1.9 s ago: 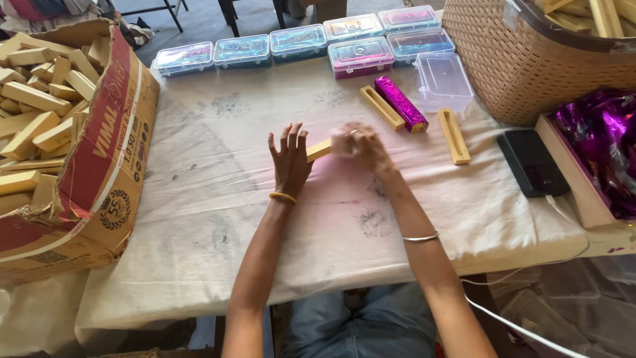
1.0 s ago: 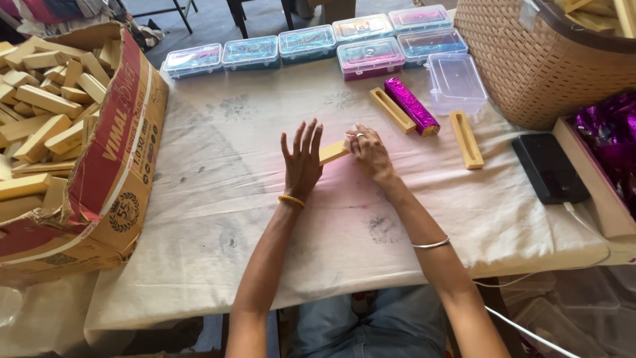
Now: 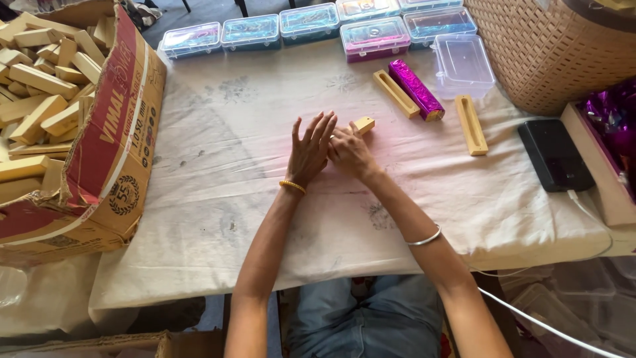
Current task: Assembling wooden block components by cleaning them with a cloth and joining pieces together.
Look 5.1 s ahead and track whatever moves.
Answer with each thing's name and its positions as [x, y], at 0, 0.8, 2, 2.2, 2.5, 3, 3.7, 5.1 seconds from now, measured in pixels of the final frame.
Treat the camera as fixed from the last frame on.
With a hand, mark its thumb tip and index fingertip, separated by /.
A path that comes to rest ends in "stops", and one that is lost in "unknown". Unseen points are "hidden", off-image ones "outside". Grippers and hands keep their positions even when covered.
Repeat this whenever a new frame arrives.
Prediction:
grooved wooden block: [346, 133] [338, 134] [352, 140] [339, 121] [305, 109] [288, 106] [299, 106] [330, 137]
small white cloth: [349, 125] [362, 122] [373, 124] [374, 128] [369, 130] [333, 158] [353, 127] [338, 121]
left hand: [328, 139]/[333, 116] [320, 136]/[325, 127] [327, 140]/[335, 130] [319, 135]/[320, 128] [303, 123]/[301, 122] [293, 121]/[296, 123] [299, 119]/[310, 127] [334, 141]/[328, 138]
right hand: [323, 141]/[325, 143] [366, 112]/[362, 111] [376, 106]/[369, 127] [383, 99]/[368, 108] [375, 105]/[373, 97] [359, 116]/[349, 108] [364, 110]/[366, 116] [335, 140]/[330, 115]

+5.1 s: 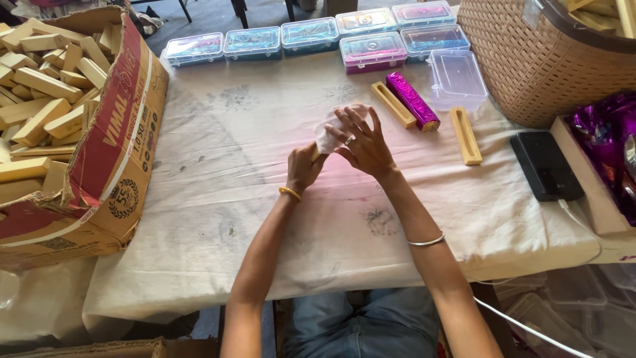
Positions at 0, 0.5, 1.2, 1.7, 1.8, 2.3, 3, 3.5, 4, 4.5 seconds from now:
grooved wooden block: [327, 146] [347, 154] [352, 151] [352, 147] [353, 146] [354, 151] [345, 139] [372, 153] [377, 156] [372, 158]
small white cloth: [335, 130] [360, 132] [368, 124] [374, 122] [374, 121] [370, 118] [356, 131] [381, 139] [403, 126] [389, 134]
left hand: [331, 150]/[325, 147] [346, 165]/[336, 154] [349, 160]/[337, 167] [346, 153]/[350, 163] [342, 149]/[352, 166] [350, 163]/[339, 168] [344, 155]/[334, 148] [367, 176]/[354, 160] [373, 188]/[354, 173] [372, 184]/[356, 178]
right hand: [331, 149]/[327, 125] [367, 127]/[370, 123] [378, 114]/[375, 126] [388, 110]/[375, 132] [387, 114]/[377, 137] [379, 114]/[373, 120] [361, 123]/[345, 131] [404, 112]/[382, 120] [390, 111]/[390, 119] [382, 119]/[381, 126]

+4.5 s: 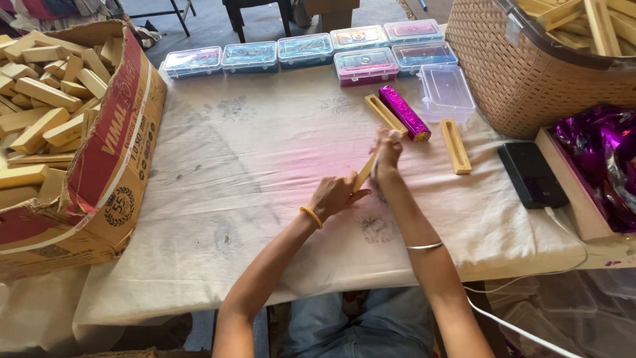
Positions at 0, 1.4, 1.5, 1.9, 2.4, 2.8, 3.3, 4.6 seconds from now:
grooved wooden block: [369, 165] [363, 139] [368, 146] [366, 143] [381, 156] [367, 139] [373, 148] [374, 155]
small white cloth: [386, 142] [363, 158] [372, 155] [364, 158] [396, 151] [362, 156] [382, 149] [370, 161]
left hand: [369, 191]/[353, 184] [347, 175]/[356, 162] [357, 180]/[363, 163] [352, 177]/[357, 166] [366, 183]/[371, 166] [357, 176]/[352, 166] [351, 162]/[354, 172] [353, 182]/[360, 172]
right hand: [378, 128]/[378, 134] [353, 127]/[357, 129] [370, 118]/[371, 121] [357, 128]/[356, 134] [406, 116]/[404, 125] [355, 127]/[353, 139] [404, 117]/[387, 114] [377, 123]/[380, 131]

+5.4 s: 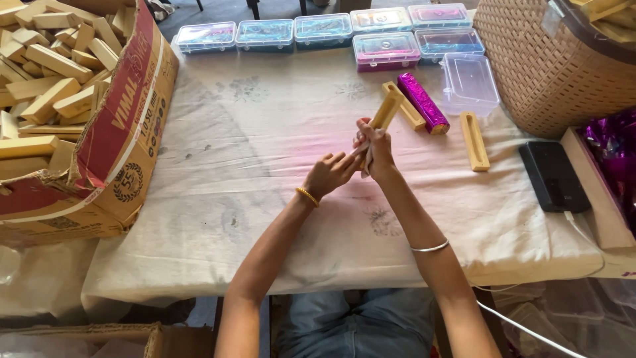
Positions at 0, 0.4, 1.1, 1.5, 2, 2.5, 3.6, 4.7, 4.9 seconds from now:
grooved wooden block: [380, 123] [351, 142] [341, 148] [340, 146] [339, 148] [339, 153] [337, 153] [345, 148] [347, 147]
small white cloth: [365, 151] [360, 142] [396, 151] [399, 152] [396, 153] [397, 155] [401, 158] [376, 150] [377, 146]
left hand: [356, 164]/[360, 155] [335, 143]/[326, 119] [328, 150]/[323, 140] [324, 146]/[319, 137] [327, 148]/[317, 143] [330, 153]/[318, 149] [325, 154]/[313, 149] [326, 148]/[327, 152] [330, 149]/[329, 160]
right hand: [363, 120]/[365, 121] [353, 138]/[354, 129] [351, 139]/[353, 137] [356, 136]/[355, 136] [351, 142]/[352, 139] [352, 142]/[356, 143] [347, 161]/[352, 138] [369, 120]/[360, 132] [368, 124]/[363, 126]

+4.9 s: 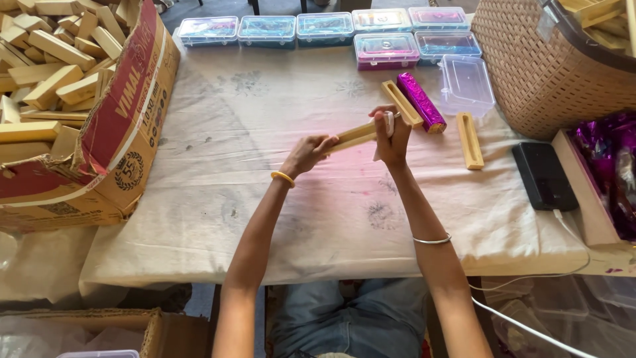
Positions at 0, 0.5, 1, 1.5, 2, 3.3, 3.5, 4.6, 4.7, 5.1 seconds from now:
grooved wooden block: [354, 136] [355, 129] [339, 130] [339, 134] [336, 135] [342, 134] [343, 129] [344, 131] [346, 130] [351, 135]
small white cloth: [384, 135] [380, 147] [373, 127] [358, 121] [355, 121] [356, 123] [361, 118] [348, 123] [362, 119] [332, 127]
left hand: [336, 138]/[335, 150] [343, 135]/[330, 136] [330, 150]/[321, 129] [332, 147]/[324, 132] [330, 148]/[323, 132] [334, 147]/[328, 128] [331, 139]/[322, 123] [329, 138]/[318, 114] [328, 138]/[319, 120] [334, 143]/[321, 113]
right hand: [376, 113]/[371, 115] [380, 109]/[389, 108] [388, 111]/[396, 106] [343, 146]/[343, 131] [357, 135]/[347, 128] [355, 135]/[349, 130] [363, 130]/[364, 124] [348, 129]/[350, 124] [361, 128]/[364, 117] [336, 139]/[335, 124]

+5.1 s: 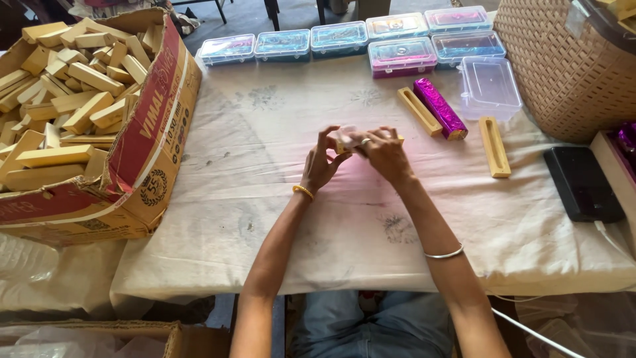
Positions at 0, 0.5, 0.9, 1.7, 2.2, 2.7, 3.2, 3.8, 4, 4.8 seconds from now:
small white cloth: [350, 137] [349, 139] [359, 137] [358, 135] [350, 142] [352, 132] [381, 123] [382, 125] [348, 132] [359, 133]
right hand: [355, 149]/[353, 134] [355, 148]/[349, 138] [362, 142]/[368, 134] [364, 141]/[368, 132] [355, 147]/[349, 137] [355, 145]/[358, 130] [383, 133]/[387, 127] [383, 132]/[391, 121] [362, 144]/[357, 129] [366, 142]/[368, 129]

